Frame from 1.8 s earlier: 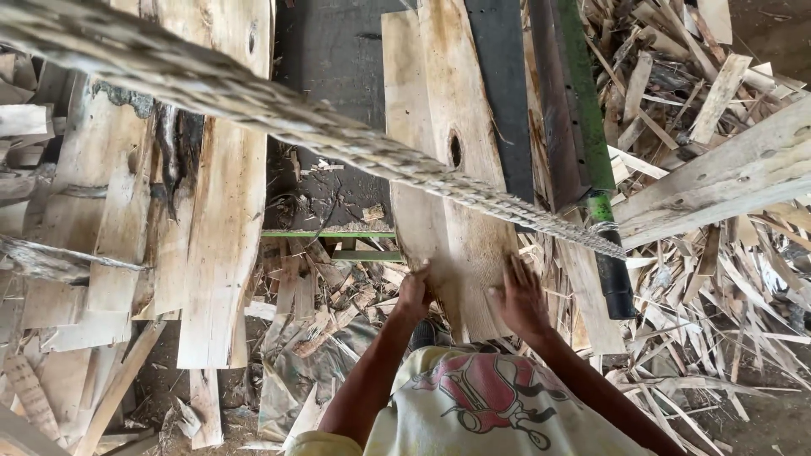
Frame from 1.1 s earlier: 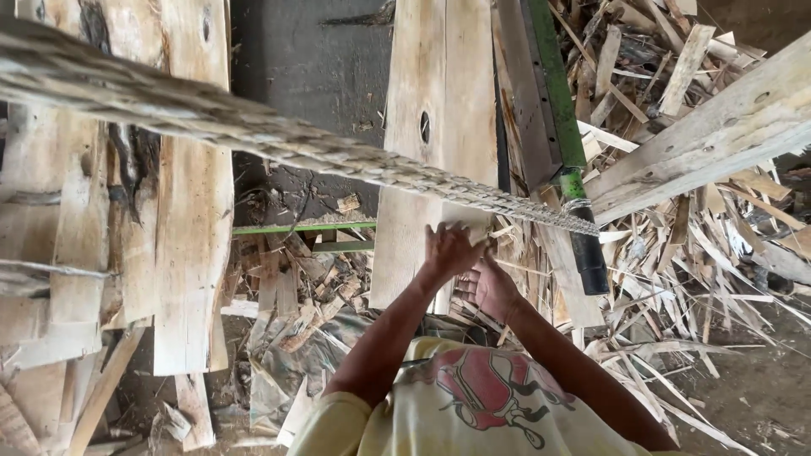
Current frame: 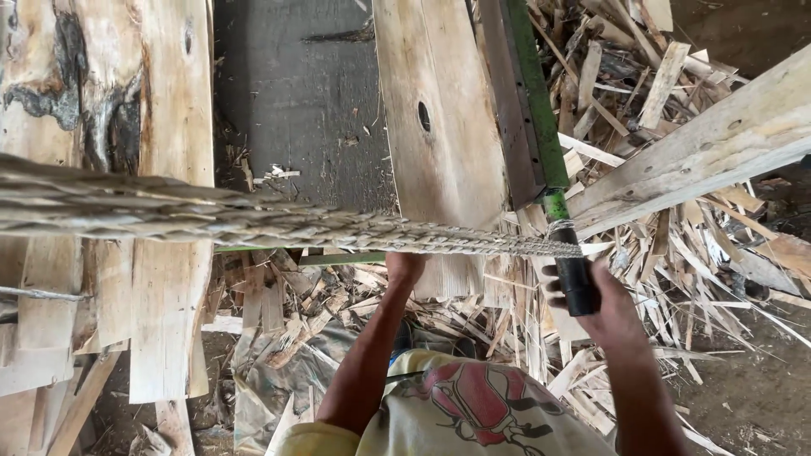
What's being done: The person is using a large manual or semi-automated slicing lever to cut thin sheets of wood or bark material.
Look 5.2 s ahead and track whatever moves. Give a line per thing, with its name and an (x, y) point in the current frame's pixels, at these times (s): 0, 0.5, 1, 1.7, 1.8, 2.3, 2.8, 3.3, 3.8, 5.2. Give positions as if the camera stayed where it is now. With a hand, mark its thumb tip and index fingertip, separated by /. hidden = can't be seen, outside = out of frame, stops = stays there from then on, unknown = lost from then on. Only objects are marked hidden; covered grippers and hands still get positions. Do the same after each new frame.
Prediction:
green cutting lever with black handle: (530, 127) (530, 123) (524, 120) (525, 124) (529, 123) (561, 107) stops
wide veneer sheet with oval knothole: (441, 139) (446, 115) (435, 120) (431, 134) (432, 138) (419, 148) (337, 168) outside hidden hidden
left hand: (430, 257)/(413, 249) (432, 223)/(421, 213) (422, 221)/(412, 212) (416, 245)/(405, 235) (414, 248)/(404, 238) (406, 267)/(392, 256) (372, 310)/(359, 290) (52, 364)/(67, 355) (95, 372)/(101, 366) (403, 360)/(411, 332)
right hand: (587, 264)/(562, 255) (539, 272)/(565, 247) (551, 267)/(565, 247) (540, 271)/(550, 257) (541, 270)/(550, 256) (560, 271)/(536, 259) (438, 317)/(431, 307) (159, 289)/(159, 262) (138, 356)/(140, 352) (473, 354)/(483, 347)

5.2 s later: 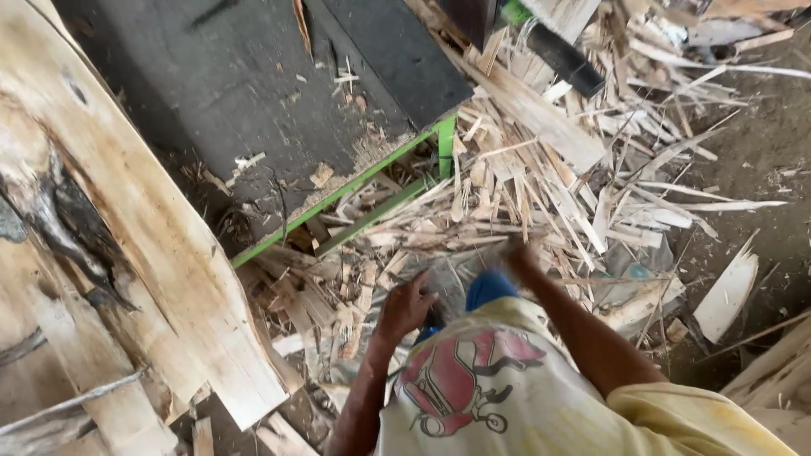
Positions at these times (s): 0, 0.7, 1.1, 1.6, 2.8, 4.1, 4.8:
green cutting lever with black handle: (509, 15) (509, 15) (509, 15) (509, 15) outside outside outside
plain narrow veneer strip: (537, 114) (529, 106) (500, 62) (456, 139) (336, 54) (61, 147) hidden
left hand: (436, 300)/(430, 272) (483, 245)/(469, 223) (501, 201)/(492, 190) (422, 197)/(416, 203) (271, 93)/(267, 98) (163, 178)/(161, 203) (502, 60)/(500, 31)
right hand: (501, 258)/(507, 248) (551, 172)/(560, 153) (507, 176)/(497, 177) (475, 186)/(467, 194) (511, 99)/(506, 73) (513, 108)/(509, 100) (513, 111)/(502, 93)

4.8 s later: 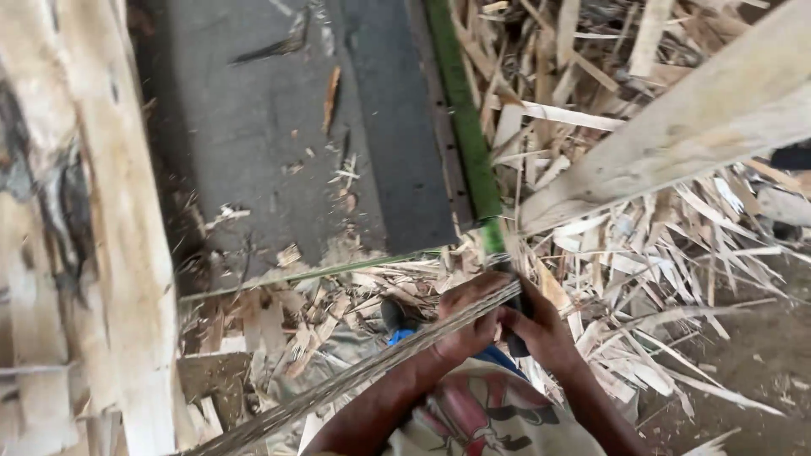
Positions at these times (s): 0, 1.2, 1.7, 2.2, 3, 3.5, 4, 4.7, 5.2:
green cutting lever with black handle: (466, 133) hidden hidden hidden (462, 62) (462, 62) (455, 130) (446, 152) (460, 154)
narrow veneer strip with brown knot: hidden (452, 84) (449, 88) (483, 89) (382, 23) (204, 129) (408, 117) (414, 112) (424, 114)
right hand: (506, 307)/(508, 275) (462, 143)/(462, 134) (463, 140)/(458, 126) (501, 138)/(505, 134) (465, 161)/(466, 126) (518, 239)/(517, 203) (508, 317)/(515, 275) (493, 311)/(508, 277) (508, 316)/(519, 289)

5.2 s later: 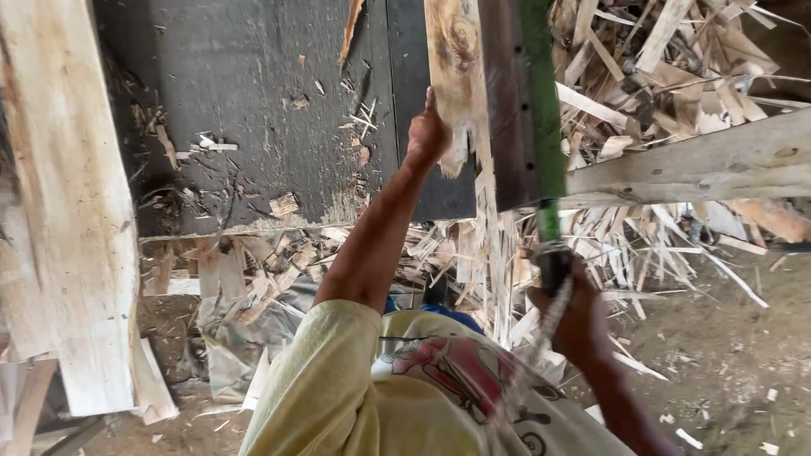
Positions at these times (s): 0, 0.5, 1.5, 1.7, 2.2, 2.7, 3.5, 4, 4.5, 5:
green cutting lever with black handle: (530, 114) (504, 110) (530, 111) (534, 106) (534, 98) (526, 128) (513, 107) (522, 125) (547, 128) (511, 137)
narrow veneer strip with brown knot: (456, 51) (442, 63) (329, 87) (332, 88) (353, 107) (343, 123) (319, 95) (350, 151) (352, 112) (348, 120)
left hand: (442, 134)/(427, 94) (428, 148)/(418, 110) (369, 115)/(374, 117) (348, 107)/(351, 114) (372, 124)/(361, 118) (375, 134)/(364, 130) (351, 137)/(338, 125) (329, 141)/(335, 143) (332, 95)/(334, 98) (332, 114)/(333, 114)
right hand: (532, 295)/(545, 270) (501, 283)/(518, 265) (514, 282)/(539, 256) (516, 284)/(543, 256) (522, 283)/(540, 258) (520, 292)/(539, 266) (506, 282)/(526, 263) (521, 286)/(542, 263) (546, 290)/(563, 264) (504, 280)/(522, 267)

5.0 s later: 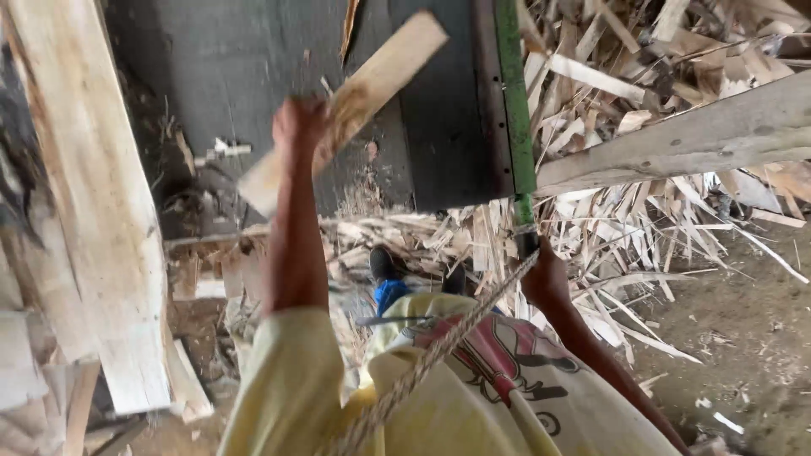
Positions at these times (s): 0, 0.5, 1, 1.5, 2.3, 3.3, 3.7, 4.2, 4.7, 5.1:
green cutting lever with black handle: (509, 114) (507, 76) (513, 46) stops
narrow veneer strip with brown knot: (347, 111) (355, 164) (313, 218) hidden hidden hidden hidden hidden hidden hidden
wide veneer sheet with dark split: (99, 196) (99, 196) (99, 196) (99, 196) (117, 167) (147, 147) (149, 145) (147, 142) (210, 141) (339, 113)
left hand: (330, 107)/(332, 107) (357, 207)/(354, 190) (328, 262)/(307, 256) outside (96, 362)/(110, 363) (129, 315)/(176, 282) (129, 320)/(153, 304) (171, 319)/(185, 301) (198, 325)/(211, 309) (282, 308)/(288, 293)
right hand: (513, 260)/(531, 246) (547, 269)/(518, 253) (424, 261)/(426, 258) outside (173, 322)/(181, 319) (163, 322)/(154, 279) (252, 268)/(283, 230) (204, 292)/(219, 256) (261, 313)/(278, 282) (381, 309)/(391, 282)

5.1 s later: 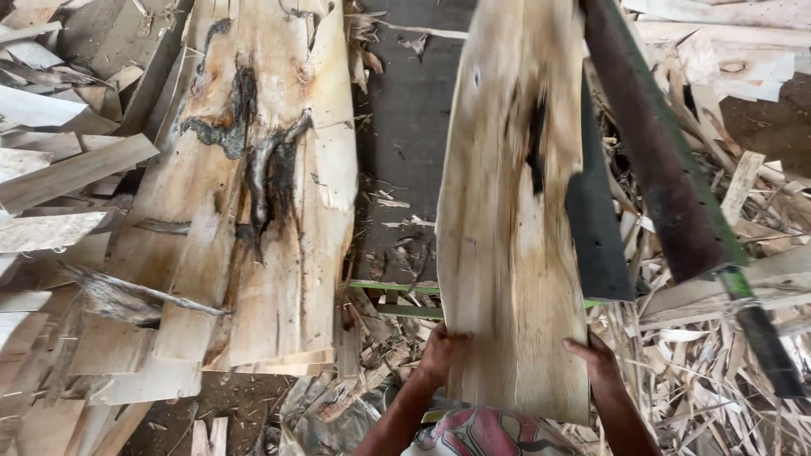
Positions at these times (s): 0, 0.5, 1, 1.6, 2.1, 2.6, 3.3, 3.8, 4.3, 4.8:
green cutting lever with black handle: (665, 158) (665, 158) (665, 158) (665, 158) (684, 172) (664, 171) (659, 191) (661, 190) (625, 197) (606, 209)
wide veneer sheet with dark split: (517, 203) (541, 220) (546, 235) (572, 225) (584, 216) (578, 212) (571, 216) (564, 219) (561, 206) (550, 208)
left hand: (468, 333)/(468, 325) (500, 343)/(493, 338) (510, 330)/(497, 324) (561, 335)/(546, 324) (546, 333)/(544, 325) (565, 311)/(570, 302) (573, 276)/(575, 278) (568, 268)/(559, 260) (571, 257)/(561, 249) (559, 244)/(551, 236)
right hand: (569, 339)/(566, 325) (602, 353)/(593, 331) (607, 360)/(616, 337) (645, 356)/(646, 352) (753, 332)/(731, 307) (719, 331)/(711, 304) (703, 325)/(700, 306) (718, 319)/(710, 303) (665, 336)/(671, 310) (641, 337)/(654, 312)

